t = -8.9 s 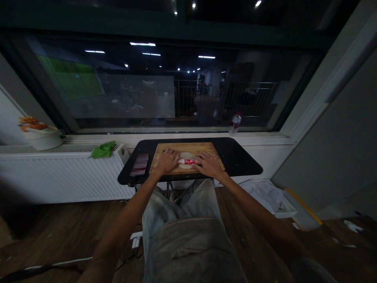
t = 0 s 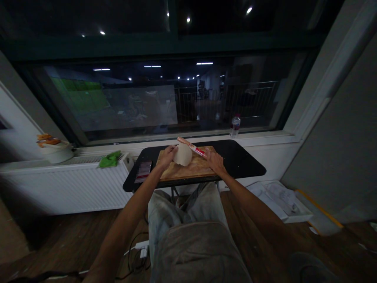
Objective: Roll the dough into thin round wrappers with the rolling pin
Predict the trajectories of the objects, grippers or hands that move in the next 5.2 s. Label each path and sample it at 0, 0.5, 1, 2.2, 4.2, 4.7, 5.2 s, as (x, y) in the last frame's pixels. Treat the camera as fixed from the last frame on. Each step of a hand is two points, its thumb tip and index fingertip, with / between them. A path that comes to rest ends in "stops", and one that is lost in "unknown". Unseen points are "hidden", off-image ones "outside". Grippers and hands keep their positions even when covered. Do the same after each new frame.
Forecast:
wooden rolling pin with red label: (196, 149) (193, 154) (190, 162) (188, 171) (186, 168) (188, 164) (188, 161)
flat round dough piece: (183, 155) (184, 166) stops
left hand: (179, 145)/(178, 150) (170, 154)/(171, 155) (177, 160)/(178, 157) (174, 169)/(176, 163) unknown
right hand: (207, 148)/(207, 157) (202, 153)/(205, 158) (200, 157)/(200, 158) (203, 174)/(197, 168) (194, 171)/(197, 163) (198, 157)/(200, 157) (198, 153)/(197, 152)

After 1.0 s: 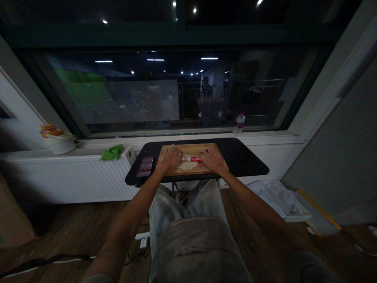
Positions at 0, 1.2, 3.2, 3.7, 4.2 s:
wooden rolling pin with red label: (191, 159) (189, 167) (188, 164) (189, 160) (190, 158)
left hand: (179, 155)/(180, 153) (176, 165)/(177, 159) unknown
right hand: (202, 154)/(202, 154) (204, 170)/(199, 164) (196, 168)/(199, 159) (200, 153)/(202, 153) (200, 150)/(199, 148)

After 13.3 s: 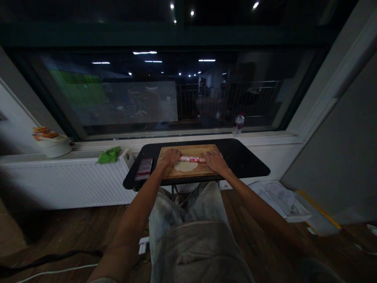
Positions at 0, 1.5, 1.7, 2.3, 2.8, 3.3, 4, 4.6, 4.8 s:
wooden rolling pin with red label: (190, 159) (191, 165) (191, 163) (189, 160) (189, 166) (188, 164) (189, 159) (187, 153) (194, 147)
left hand: (178, 156)/(179, 156) (175, 166)/(178, 161) (176, 161)/(177, 158) (175, 159)/(176, 156) (175, 160)/(176, 162) (175, 160)/(175, 159) (176, 155)/(176, 156) (170, 149)/(166, 145) (179, 156)/(177, 154)
right hand: (205, 155)/(205, 155) (208, 165)/(206, 157) (205, 160)/(205, 153) (202, 154)/(201, 152) (206, 164)/(203, 161) (204, 162)/(201, 158) (199, 153)/(198, 153) (197, 156)/(198, 155) (201, 152)/(202, 151)

